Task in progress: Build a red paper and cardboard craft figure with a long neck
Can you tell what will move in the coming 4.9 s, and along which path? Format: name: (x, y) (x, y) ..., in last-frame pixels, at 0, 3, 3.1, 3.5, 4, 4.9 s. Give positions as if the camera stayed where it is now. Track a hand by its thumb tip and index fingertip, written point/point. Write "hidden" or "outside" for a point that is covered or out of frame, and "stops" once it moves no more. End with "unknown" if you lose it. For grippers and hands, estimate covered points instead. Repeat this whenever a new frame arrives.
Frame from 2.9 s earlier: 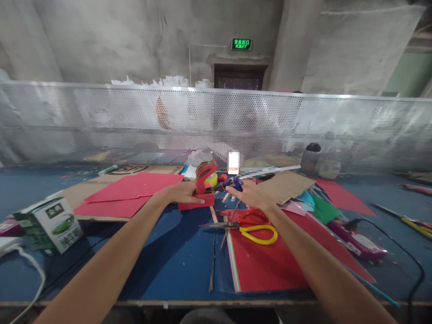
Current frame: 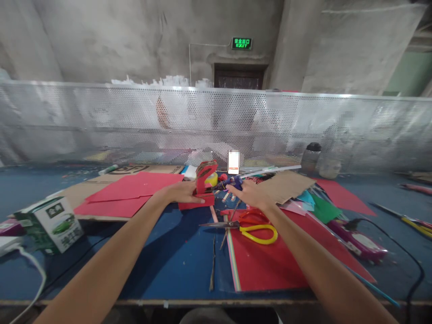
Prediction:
right hand: (228, 186)/(232, 191) (235, 198)/(239, 194) (229, 200)/(231, 196) (229, 211)/(225, 211) (223, 194)/(221, 195) (219, 197)/(217, 198)

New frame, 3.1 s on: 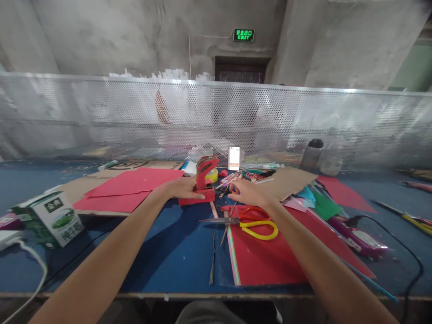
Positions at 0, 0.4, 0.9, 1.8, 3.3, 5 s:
red long-necked cardboard figure: (201, 184) (201, 185) (207, 189) (206, 191) (208, 192) (209, 194)
right hand: (229, 196)/(231, 192) (229, 208)/(225, 207) (223, 190)/(221, 191) (219, 193)/(217, 194) (219, 187)/(218, 186) (217, 191)/(219, 188)

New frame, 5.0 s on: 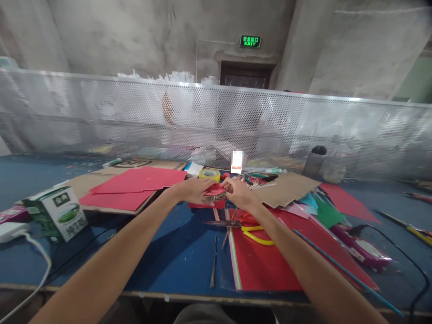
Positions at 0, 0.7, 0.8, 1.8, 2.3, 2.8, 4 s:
red long-necked cardboard figure: (212, 195) (212, 195) (212, 195) (211, 195) (211, 194) (210, 193) (207, 178)
left hand: (213, 206)/(220, 185) (213, 205)/(219, 185) (213, 205)/(219, 185) (213, 204)/(219, 187) (213, 205)/(221, 186) (212, 203)/(219, 184) (214, 187)/(218, 185)
right hand: (220, 193)/(222, 190) (219, 192)/(220, 189) (218, 192)/(220, 189) (220, 190)/(221, 188) (218, 192)/(222, 190) (223, 183)/(223, 188) (224, 179)/(223, 175)

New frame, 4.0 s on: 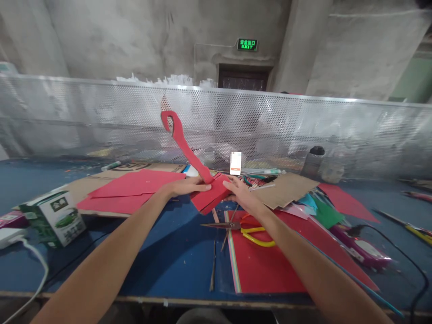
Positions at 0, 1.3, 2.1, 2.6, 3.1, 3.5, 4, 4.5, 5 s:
red long-necked cardboard figure: (206, 180) (239, 169) (243, 169) (245, 168) (249, 167) (253, 165) (243, 168) (242, 167) (251, 163)
left hand: (212, 189)/(217, 187) (222, 180)/(226, 178) (201, 161)/(201, 165) (183, 152)/(182, 159) (214, 203)/(208, 203) (212, 194)/(207, 194) (232, 194)/(232, 199) (229, 188)/(224, 194) (226, 200)/(221, 203)
right hand: (223, 181)/(222, 177) (250, 169)/(241, 172) (256, 167)/(246, 172) (258, 167)/(248, 171) (261, 166)/(252, 169) (265, 165)/(255, 169) (259, 165)/(249, 173) (258, 165)/(248, 171) (265, 167)/(252, 171)

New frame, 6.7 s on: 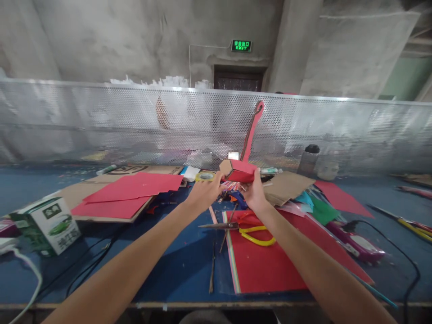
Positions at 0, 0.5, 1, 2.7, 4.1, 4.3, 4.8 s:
red long-necked cardboard figure: (242, 164) (239, 165) (237, 167) (243, 168) (234, 170) stops
cut red paper sheet: (134, 186) (134, 186) (134, 186) (134, 186) (204, 149) (215, 161) (213, 176)
left hand: (225, 186)/(220, 179) (217, 181)/(213, 176) (216, 177)/(218, 181) (195, 189)/(199, 188) (205, 170)/(212, 160) (215, 181)/(225, 169) (217, 184)/(230, 175)
right hand: (258, 168)/(247, 172) (254, 168)/(244, 172) (250, 167)/(242, 173) (253, 167)/(243, 172) (246, 168)/(239, 171) (244, 168)/(237, 172) (246, 168)/(237, 174)

